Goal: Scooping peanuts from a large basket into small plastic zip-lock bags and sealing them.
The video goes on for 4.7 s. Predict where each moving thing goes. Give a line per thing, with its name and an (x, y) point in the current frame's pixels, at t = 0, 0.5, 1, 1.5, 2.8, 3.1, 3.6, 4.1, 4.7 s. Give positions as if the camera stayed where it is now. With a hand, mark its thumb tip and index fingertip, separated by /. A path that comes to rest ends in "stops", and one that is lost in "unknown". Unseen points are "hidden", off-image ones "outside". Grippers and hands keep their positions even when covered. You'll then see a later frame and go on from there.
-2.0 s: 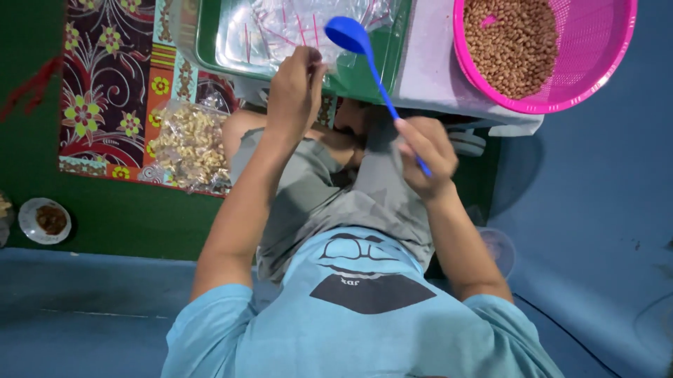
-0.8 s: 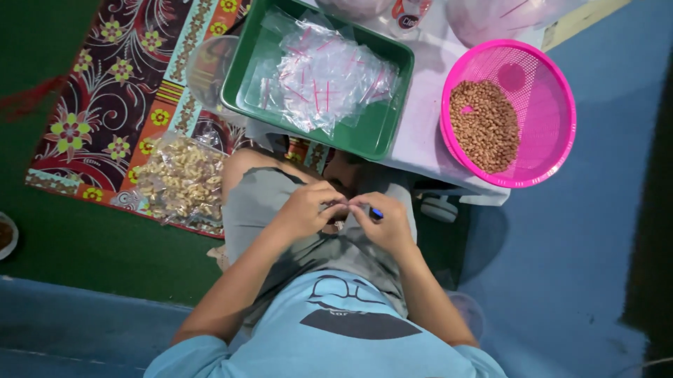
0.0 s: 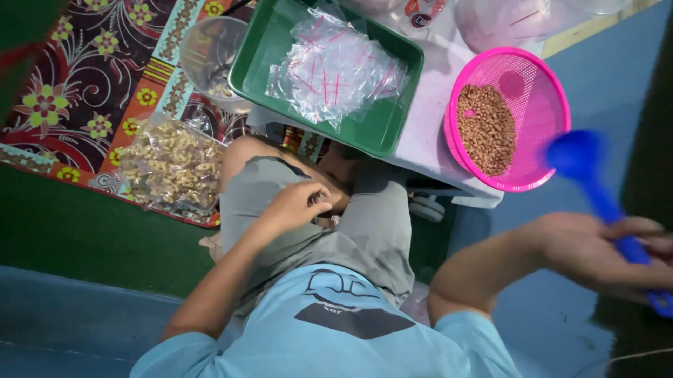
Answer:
blue plastic ladle: (608, 208) (438, 166) (408, 238) (414, 239) (395, 203) (397, 206) (414, 158) (326, 126) (348, 129)
small clear zip-lock bag: (318, 198) (317, 205) (317, 118) hidden hidden hidden hidden hidden hidden
small clear zip-lock bag: hidden hidden hidden hidden (371, 76) (373, 177) (328, 165) (297, 151) (286, 158)
left hand: (325, 206)/(325, 197) (324, 212)/(324, 202) (329, 119)/(325, 115) (296, 83)/(299, 76) (352, 87)/(354, 82) (355, 183)/(376, 174) (309, 168)/(311, 161) (275, 152)/(280, 148) (268, 157)/(270, 155)
right hand: (666, 259)/(661, 241) (419, 153)/(422, 145) (375, 201)/(385, 205) (382, 199)/(387, 204) (383, 197)/(389, 206) (364, 209)/(384, 172) (346, 160)/(356, 154) (312, 119)/(324, 115) (302, 173)/(319, 168)

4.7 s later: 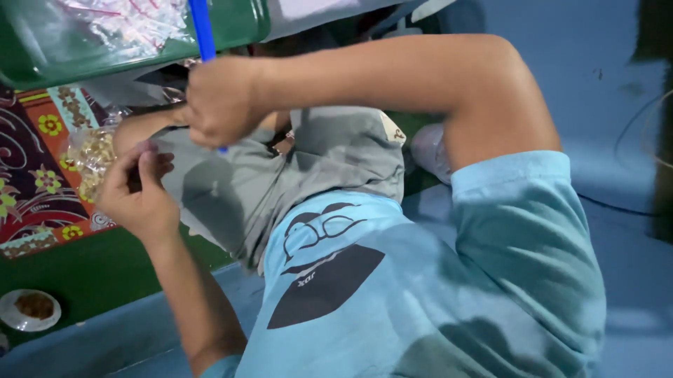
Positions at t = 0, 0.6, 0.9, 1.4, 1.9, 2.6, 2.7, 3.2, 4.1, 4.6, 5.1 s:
blue plastic ladle: (205, 42) (268, 111) (274, 97) (276, 97) (278, 88) (329, 89) (288, 130) outside outside outside (215, 39)
small clear zip-lock bag: (168, 136) (193, 126) (224, 130) (222, 156) (214, 147) (256, 160) (249, 158) (200, 131) (214, 127) (150, 50) (157, 29)
left hand: (147, 153)/(148, 149) (182, 158)/(177, 156) (217, 160)/(211, 160) (229, 162)/(219, 165) (210, 144)/(203, 155) (250, 170)/(252, 160) (240, 170)/(243, 162) (191, 159)/(183, 151) (204, 153)/(197, 145) (157, 79)/(140, 67) (166, 40)/(128, 20)
right hand: (201, 139)/(214, 119) (242, 196)/(245, 179) (240, 187)/(240, 162) (224, 170)/(241, 151) (226, 153)/(235, 142) (273, 158)/(284, 153) (271, 129)/(276, 140) outside outside outside (271, 84)/(257, 61)

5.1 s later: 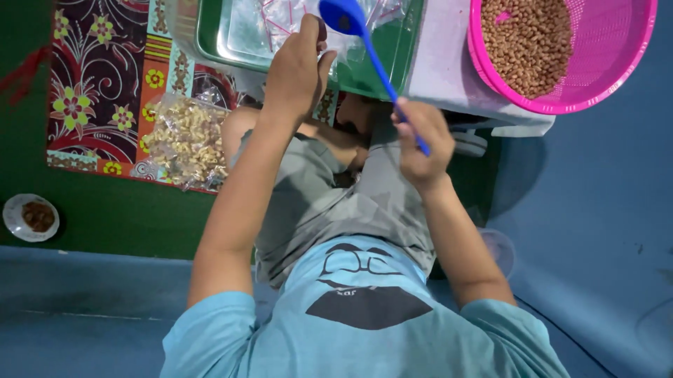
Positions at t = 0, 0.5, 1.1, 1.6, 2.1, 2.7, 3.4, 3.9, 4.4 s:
blue plastic ladle: (381, 73) (452, 150) (395, 162) (401, 178) (448, 175) (504, 172) (449, 148) (449, 153) (434, 154)
small clear zip-lock bag: (331, 47) (331, 79) (353, 162) (363, 171) (341, 144) (355, 149) (312, 101) hidden hidden
left hand: (330, 56)/(319, 33) (329, 86)/(325, 78) (352, 162)/(355, 140) (363, 170)/(359, 173) (351, 151)/(349, 143) (358, 162)/(358, 151) (321, 102)/(323, 96) (266, 18)/(266, 19) (223, 47)/(233, 33)
right hand: (402, 122)/(402, 102) (544, 187)/(487, 168) (363, 163)/(360, 158) (367, 169)/(367, 168) unknown

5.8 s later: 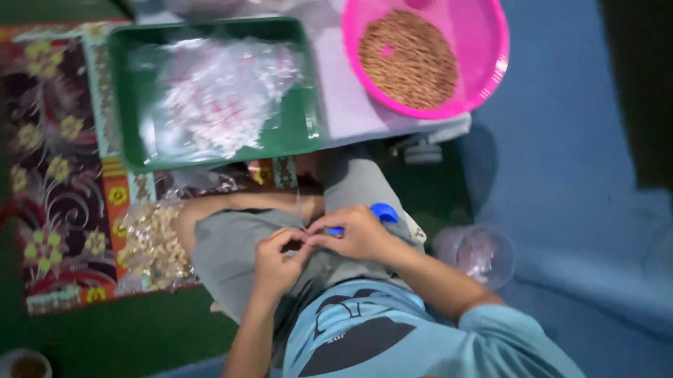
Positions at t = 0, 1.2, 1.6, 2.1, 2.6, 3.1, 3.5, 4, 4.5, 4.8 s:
blue plastic ladle: (363, 222) (346, 205) (472, 78) (430, 60) (417, 68) (435, 74) (428, 75) (316, 121) (287, 142) (352, 145)
small clear zip-lock bag: (302, 215) (317, 227) (297, 220) (280, 206) (281, 198) (281, 168) (239, 137) (243, 135) (241, 129) (250, 154)
left hand: (317, 242)/(308, 242) (298, 240)/(300, 240) (282, 234)/(279, 228) (263, 222)/(260, 216) (267, 214)/(263, 207) (266, 185)/(260, 175) (242, 151)/(240, 147) (250, 142)/(233, 134) (250, 137)/(229, 131) (259, 165)/(251, 159)
right hand: (310, 243)/(310, 233) (344, 211)/(338, 209) (564, 97)/(517, 77) (434, 64)/(428, 49) (441, 80)/(433, 68) (456, 87)/(450, 73) (463, 91)/(454, 78) (363, 142)/(355, 125) (329, 178)/(319, 167) (413, 200)/(388, 172)

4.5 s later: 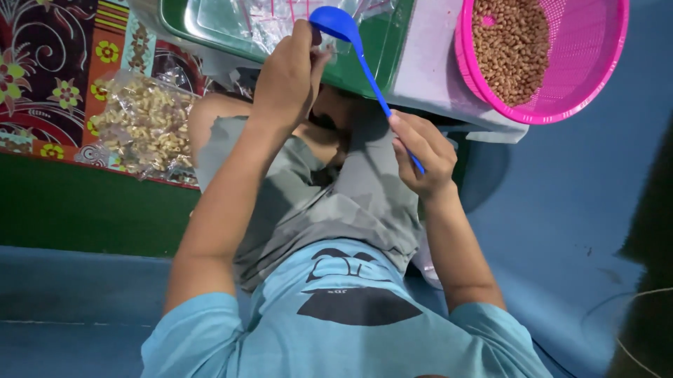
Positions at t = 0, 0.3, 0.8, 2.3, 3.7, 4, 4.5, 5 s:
blue plastic ladle: (370, 80) (451, 112) (377, 180) outside (423, 176) stops
small clear zip-lock bag: (324, 44) (330, 75) (345, 175) (318, 178) hidden hidden hidden hidden
left hand: (327, 57)/(312, 40) (333, 91)/(331, 81) (337, 176)/(343, 171) (325, 187)/(326, 174) (225, 24)/outside (223, 26)/(199, 4) outside (34, 22)/(19, 12)
right hand: (393, 136)/(393, 121) (493, 193)/(472, 155) (343, 179)/(345, 165) outside (389, 134)/(397, 151) (389, 135)/(395, 150) (386, 135)/(393, 152) (380, 136)/(389, 156)

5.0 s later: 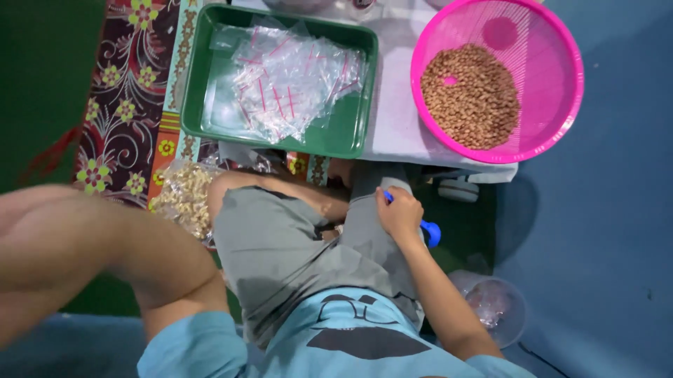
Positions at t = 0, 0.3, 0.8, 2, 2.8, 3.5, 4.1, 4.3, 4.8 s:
blue plastic ladle: (422, 224) (425, 218) (424, 220) (380, 224) (401, 207) (368, 219) (369, 219) (370, 214) (404, 211)
small clear zip-lock bag: hidden hidden (263, 101) (321, 224) (350, 210) (345, 198) (340, 203) (341, 204) (344, 221)
left hand: (96, 141)/(86, 137) (225, 11)/outside (268, 116)/(259, 93) (316, 222)/(307, 221) (328, 219)/(329, 215) (340, 224)/(334, 220) (333, 215)/(332, 214) (337, 223)/(337, 223) (342, 227)/(341, 223)
right hand: (379, 187)/(389, 205) (383, 187)/(391, 195) (385, 187)/(392, 195) (356, 250)/(352, 203) (360, 213)/(368, 184) (331, 226)/(347, 220) (344, 218)/(349, 217) (350, 219)/(356, 218) (384, 204)/(383, 203)

